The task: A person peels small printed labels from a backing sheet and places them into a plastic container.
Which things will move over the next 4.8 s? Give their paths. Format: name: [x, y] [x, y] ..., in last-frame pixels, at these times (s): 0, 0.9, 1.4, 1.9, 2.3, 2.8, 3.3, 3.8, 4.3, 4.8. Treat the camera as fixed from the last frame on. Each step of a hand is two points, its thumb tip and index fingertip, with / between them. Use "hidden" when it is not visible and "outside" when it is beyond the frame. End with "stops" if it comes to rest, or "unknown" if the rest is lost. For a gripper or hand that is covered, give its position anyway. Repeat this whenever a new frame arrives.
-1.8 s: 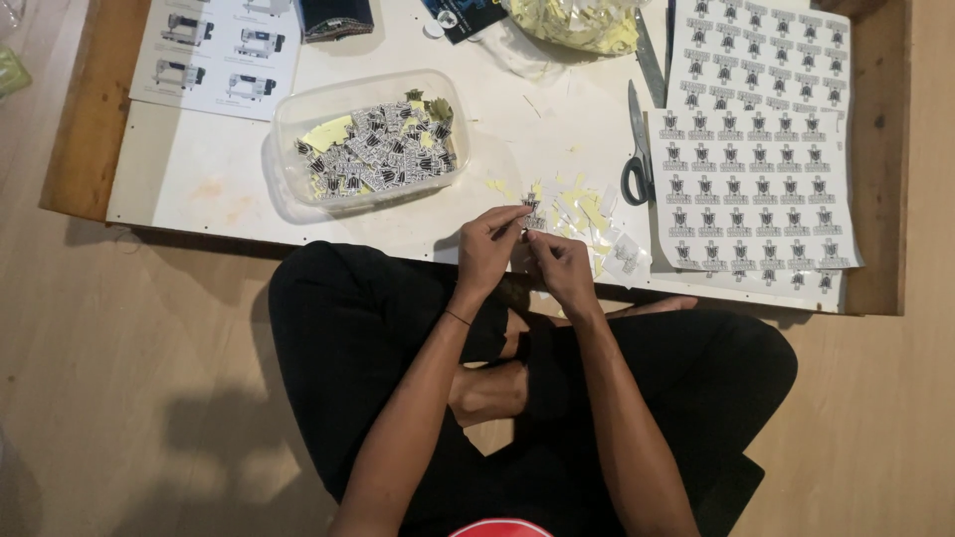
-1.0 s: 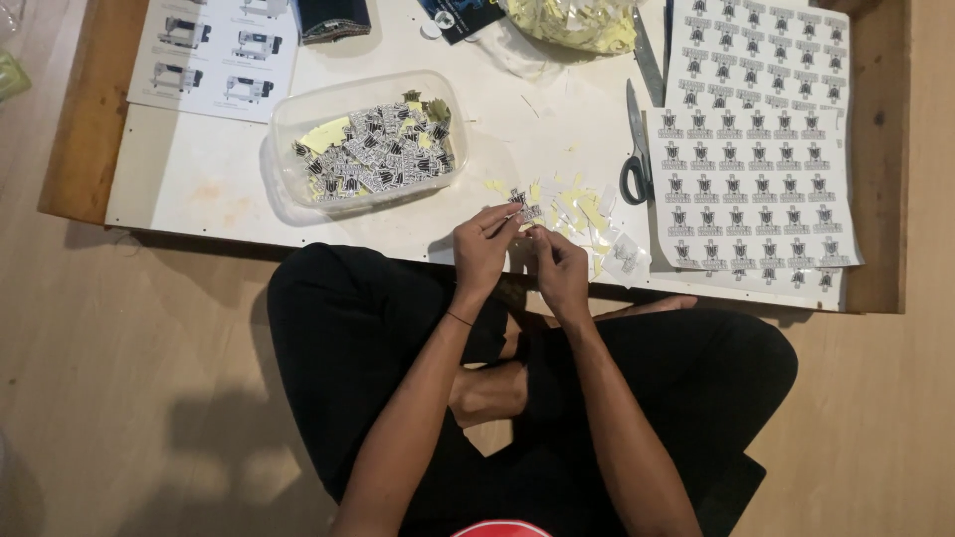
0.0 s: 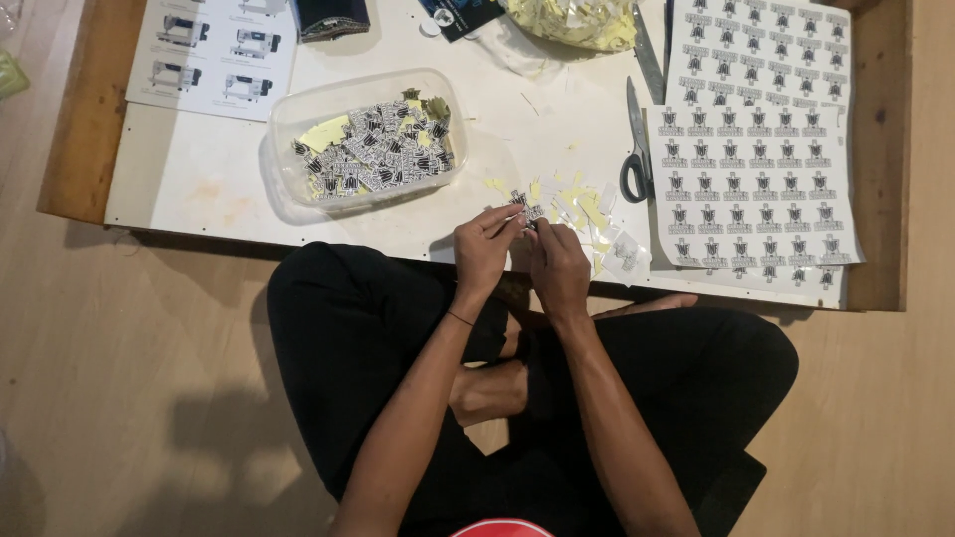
right hand: [529, 231]/[537, 218] [540, 228]/[539, 225] [535, 232]/[524, 260] [532, 233]/[528, 268] [533, 232]/[528, 269] [534, 232]/[526, 268] [533, 233]/[525, 266] [536, 229]/[530, 263] [526, 236]/[530, 233] [534, 231]/[533, 230]

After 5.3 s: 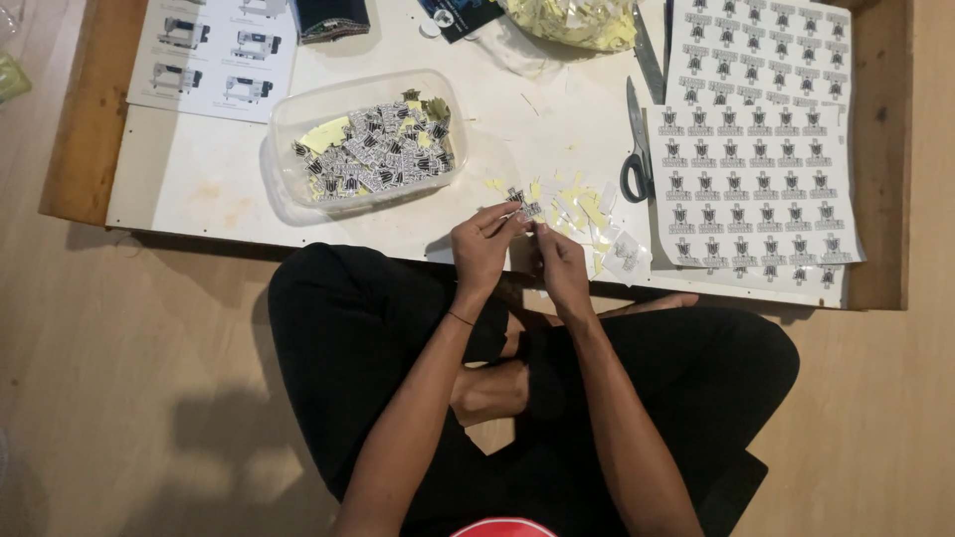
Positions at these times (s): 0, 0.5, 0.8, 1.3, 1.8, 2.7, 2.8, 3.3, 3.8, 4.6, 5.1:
right hand: [543, 227]/[523, 235] [535, 226]/[523, 258] [533, 225]/[521, 260] [534, 225]/[525, 261] [534, 227]/[523, 262] [532, 228]/[523, 260] [533, 230]/[522, 261] [532, 231]/[524, 265] [534, 231]/[524, 263] [527, 231]/[533, 221] [524, 231]/[534, 221]

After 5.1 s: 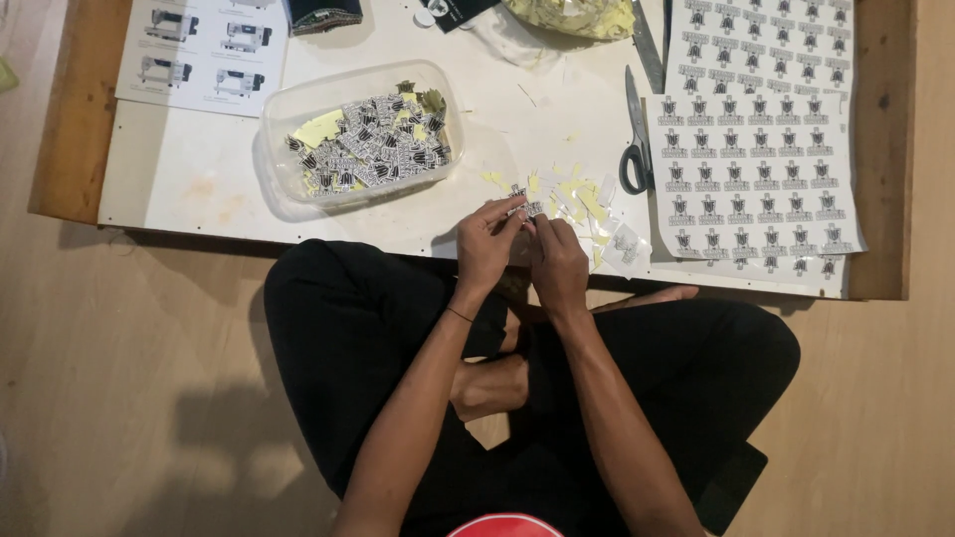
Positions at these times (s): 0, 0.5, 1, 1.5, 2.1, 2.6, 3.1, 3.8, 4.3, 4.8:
right hand: [526, 225]/[535, 215] [529, 224]/[533, 220] [544, 223]/[528, 229] [541, 221]/[524, 244] [539, 218]/[527, 254] [536, 220]/[520, 246] [536, 218]/[525, 252] stops

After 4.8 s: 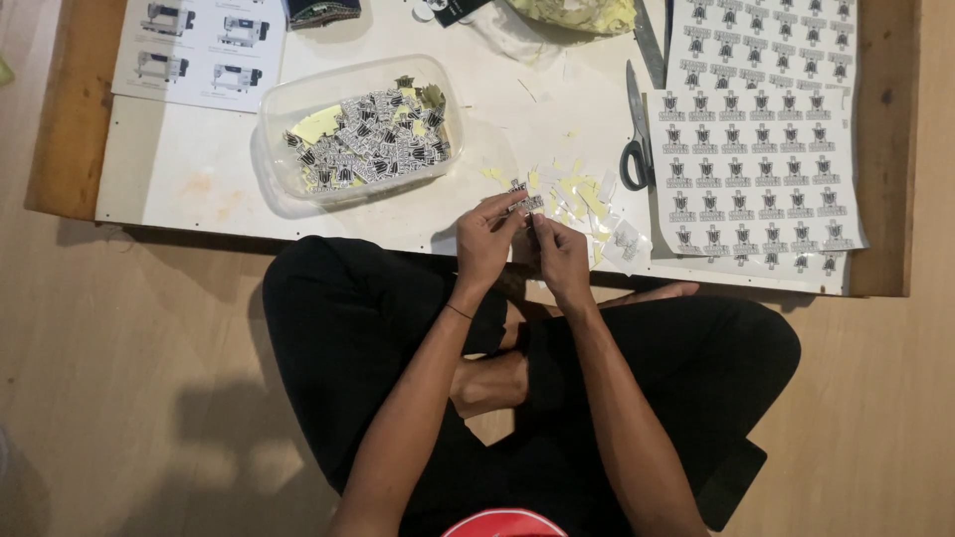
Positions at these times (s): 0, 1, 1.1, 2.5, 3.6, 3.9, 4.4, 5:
right hand: [536, 215]/[528, 255] [534, 216]/[523, 251] [534, 218]/[524, 251] [546, 218]/[525, 221] [530, 230]/[539, 229] [543, 227]/[543, 225] [542, 221]/[524, 234] [541, 219]/[523, 244]

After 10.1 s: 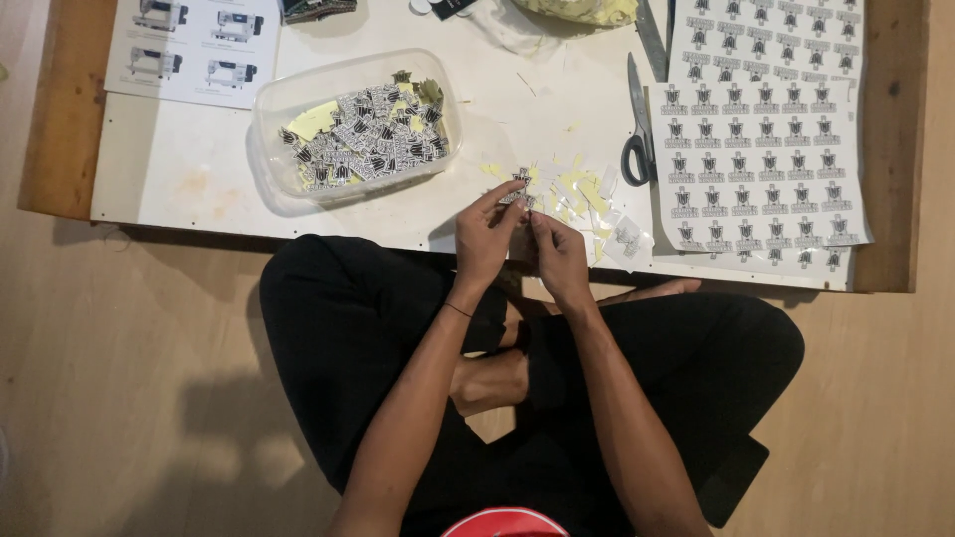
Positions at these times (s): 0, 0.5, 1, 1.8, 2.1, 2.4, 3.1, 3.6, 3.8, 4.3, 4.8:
right hand: [535, 218]/[517, 231] [538, 214]/[523, 245] [535, 216]/[520, 247] [536, 215]/[520, 247] [536, 218]/[518, 246] [537, 218]/[519, 234] [536, 220]/[520, 225] [530, 221]/[515, 230] [536, 217]/[514, 232] [541, 207]/[532, 214] [535, 210]/[538, 207]

